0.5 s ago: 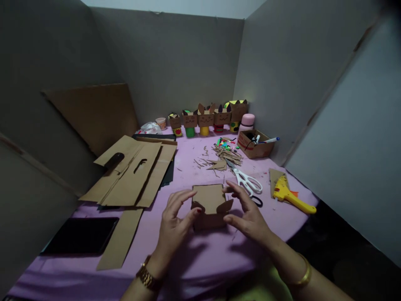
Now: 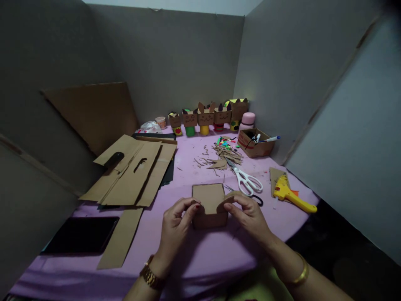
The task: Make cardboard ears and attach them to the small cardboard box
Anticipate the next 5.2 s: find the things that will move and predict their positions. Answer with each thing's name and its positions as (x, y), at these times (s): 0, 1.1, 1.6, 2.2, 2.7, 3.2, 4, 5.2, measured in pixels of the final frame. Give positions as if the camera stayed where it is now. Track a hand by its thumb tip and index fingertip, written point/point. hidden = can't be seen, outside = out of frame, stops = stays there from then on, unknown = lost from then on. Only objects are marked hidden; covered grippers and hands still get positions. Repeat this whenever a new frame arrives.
small cardboard box with ears: (209, 207) (208, 206) (205, 180) (198, 164) (190, 162) stops
left hand: (197, 204)/(200, 207) (204, 224)/(186, 183) (208, 192)/(197, 171) (199, 173)/(183, 153) (193, 171)/(176, 152) unknown
right hand: (223, 205)/(220, 212) (217, 228)/(225, 184) (205, 193)/(213, 165) (219, 164)/(217, 156) (223, 166)/(219, 165) (216, 172)/(213, 171) (204, 195)/(198, 187) (248, 182)/(245, 171)

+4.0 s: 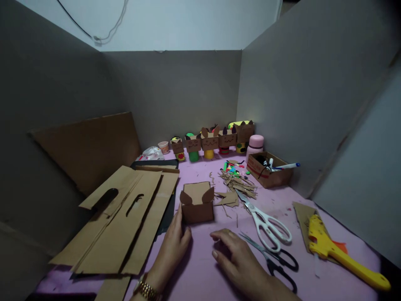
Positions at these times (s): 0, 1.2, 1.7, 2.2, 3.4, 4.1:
white-handled scissors: (265, 222) (261, 215) (272, 160) (272, 158) (274, 161) (274, 161)
black-handled scissors: (274, 260) (274, 260) (274, 260) (274, 260) (269, 196) (269, 200)
left hand: (187, 225)/(183, 203) (186, 217)/(180, 201) (185, 217)/(181, 201) unknown
right hand: (217, 254)/(209, 239) (274, 230)/(267, 211) (277, 161)/(280, 157) (277, 167)/(276, 162) (273, 204)/(268, 198) (236, 223)/(235, 222)

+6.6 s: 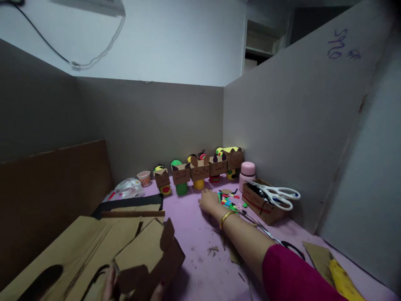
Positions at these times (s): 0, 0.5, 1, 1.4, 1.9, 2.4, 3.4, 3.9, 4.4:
small cardboard box with ears: hidden hidden (161, 259) (161, 260) (162, 262) (186, 263) (186, 264) (186, 259) (186, 255)
pile of cardboard scraps: (233, 247) (233, 247) (238, 242) (245, 230) (240, 225) (243, 228) stops
right hand: (200, 200)/(202, 194) (197, 204)/(198, 199) (207, 227)/(204, 218) (208, 230)/(203, 218) (219, 248)/(215, 230) outside/(216, 282) outside outside outside/(302, 296)

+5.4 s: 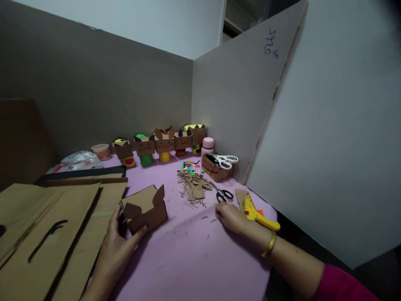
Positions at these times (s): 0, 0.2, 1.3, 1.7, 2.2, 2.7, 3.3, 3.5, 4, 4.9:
right hand: (214, 216)/(214, 211) (217, 213)/(217, 214) (204, 216)/(206, 216) (206, 204)/(204, 206) (208, 211)/(206, 214) (203, 217)/(202, 217) (217, 216)/(218, 212) (212, 201)/(213, 197) (220, 219)/(220, 214) (193, 219)/(184, 215)

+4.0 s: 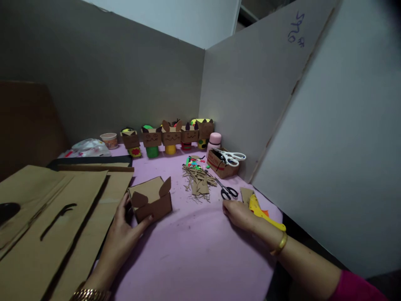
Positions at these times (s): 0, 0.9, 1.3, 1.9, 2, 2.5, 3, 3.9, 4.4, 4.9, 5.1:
small cardboard box with ears: (151, 201) (151, 202) (151, 202) (146, 201) (145, 200) (142, 201) (142, 202) (154, 205) (156, 205) stops
left hand: (151, 210)/(127, 192) (150, 212)/(128, 194) (150, 212)/(127, 194) (147, 211)/(127, 194) (145, 210)/(127, 194) (144, 210)/(127, 195) (144, 210)/(125, 196) (152, 222)/(132, 195) (153, 227)/(135, 202) (149, 231)/(137, 199) (148, 232)/(129, 204)
right hand: (224, 215)/(224, 210) (197, 213)/(188, 208) (186, 213)/(181, 203) (177, 198)/(174, 190) (180, 195)/(178, 190) (189, 237)/(189, 238) (188, 223)/(179, 212) (177, 220)/(176, 195) (172, 242)/(171, 208) (174, 240)/(171, 207) (175, 235)/(174, 204)

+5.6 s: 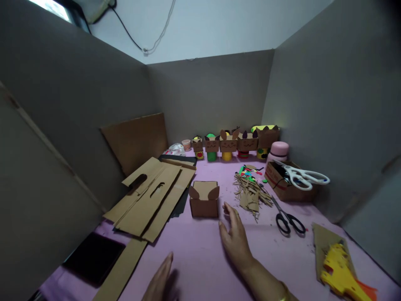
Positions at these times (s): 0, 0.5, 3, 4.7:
right hand: (223, 223)/(223, 204) (222, 226)/(221, 209) (220, 228)/(216, 207) unknown

